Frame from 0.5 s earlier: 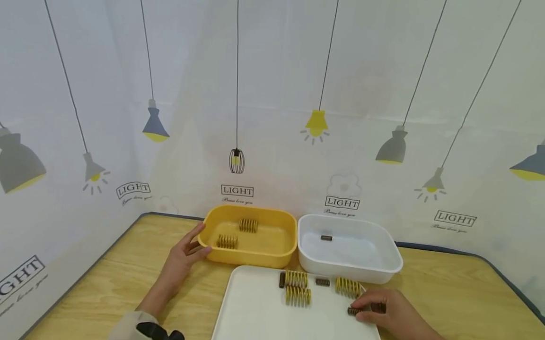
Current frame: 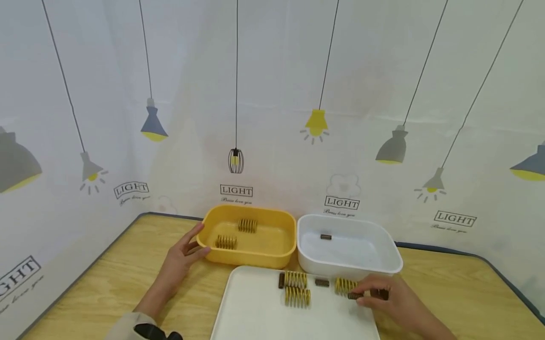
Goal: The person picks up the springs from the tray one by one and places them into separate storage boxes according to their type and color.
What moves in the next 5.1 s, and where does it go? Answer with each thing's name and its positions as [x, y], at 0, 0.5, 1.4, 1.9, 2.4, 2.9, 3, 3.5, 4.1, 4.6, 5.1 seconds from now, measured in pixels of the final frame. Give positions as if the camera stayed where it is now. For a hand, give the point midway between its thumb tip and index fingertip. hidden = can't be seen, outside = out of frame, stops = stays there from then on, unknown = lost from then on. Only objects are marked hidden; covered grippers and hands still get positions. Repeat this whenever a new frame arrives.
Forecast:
small brown spring: [355, 296] [354, 265] [350, 246] [343, 241] [342, 244] [341, 250] [341, 250] [341, 251] [342, 249] [339, 240] [339, 240]
right hand: [352, 288] [351, 263] [348, 243] [341, 238] [339, 241] [338, 247] [339, 247] [339, 247] [340, 241] [344, 238] [347, 253]

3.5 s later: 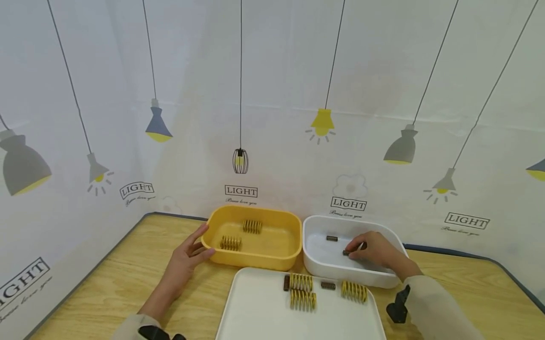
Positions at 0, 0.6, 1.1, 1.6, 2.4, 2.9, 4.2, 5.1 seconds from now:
small brown spring: [347, 253] [348, 251] [345, 242] stops
large yellow spring: [354, 291] [354, 291] [354, 291] [354, 291] [354, 291] [354, 292] [355, 300] [356, 307]
right hand: [345, 249] [347, 243] [351, 240] [353, 256] [358, 284] [353, 286] [351, 292] [350, 299]

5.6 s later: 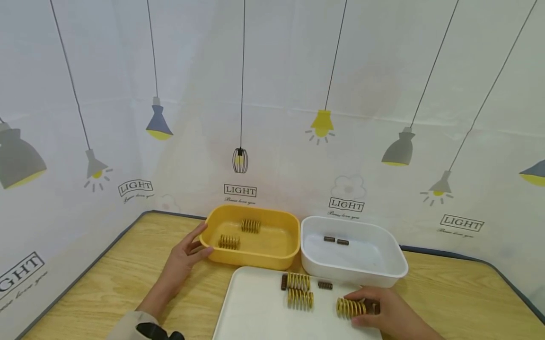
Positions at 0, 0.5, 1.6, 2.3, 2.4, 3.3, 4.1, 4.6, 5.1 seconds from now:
large yellow spring: [351, 308] [347, 299] [308, 266] [283, 245] [281, 244] [264, 233] [259, 238] [259, 238] [258, 244]
right hand: [345, 302] [341, 293] [305, 263] [281, 243] [278, 242] [264, 231] [259, 235] [258, 234] [258, 239]

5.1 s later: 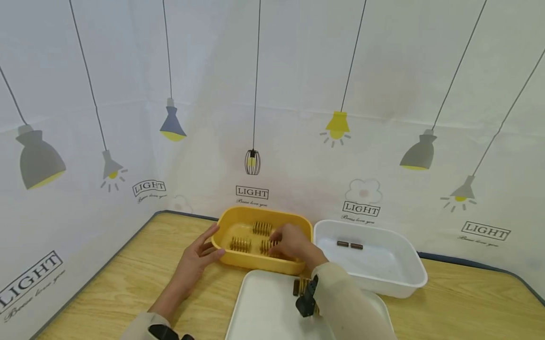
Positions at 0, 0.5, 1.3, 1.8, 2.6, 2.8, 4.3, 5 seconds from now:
right hand: [269, 242] [270, 239] [269, 234] [273, 240] [274, 231] [278, 226] [344, 284] [342, 291]

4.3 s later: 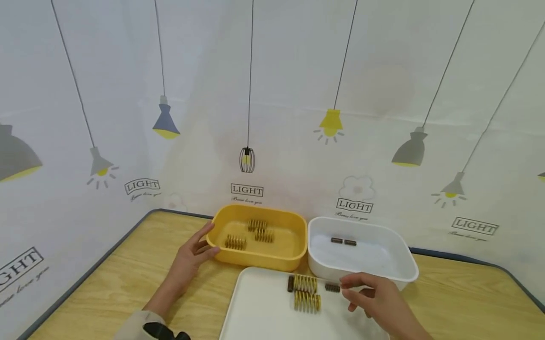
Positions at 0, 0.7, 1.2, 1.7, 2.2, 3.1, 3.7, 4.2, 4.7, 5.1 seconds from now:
small brown spring: [332, 287] [333, 287] [333, 290] [334, 298] [335, 302] [334, 309] [335, 311] [341, 289] [340, 263] [333, 253]
right hand: [337, 279] [336, 287] [334, 289] [333, 292] [332, 297] [332, 303] [332, 304] [339, 285] [339, 261] [331, 251]

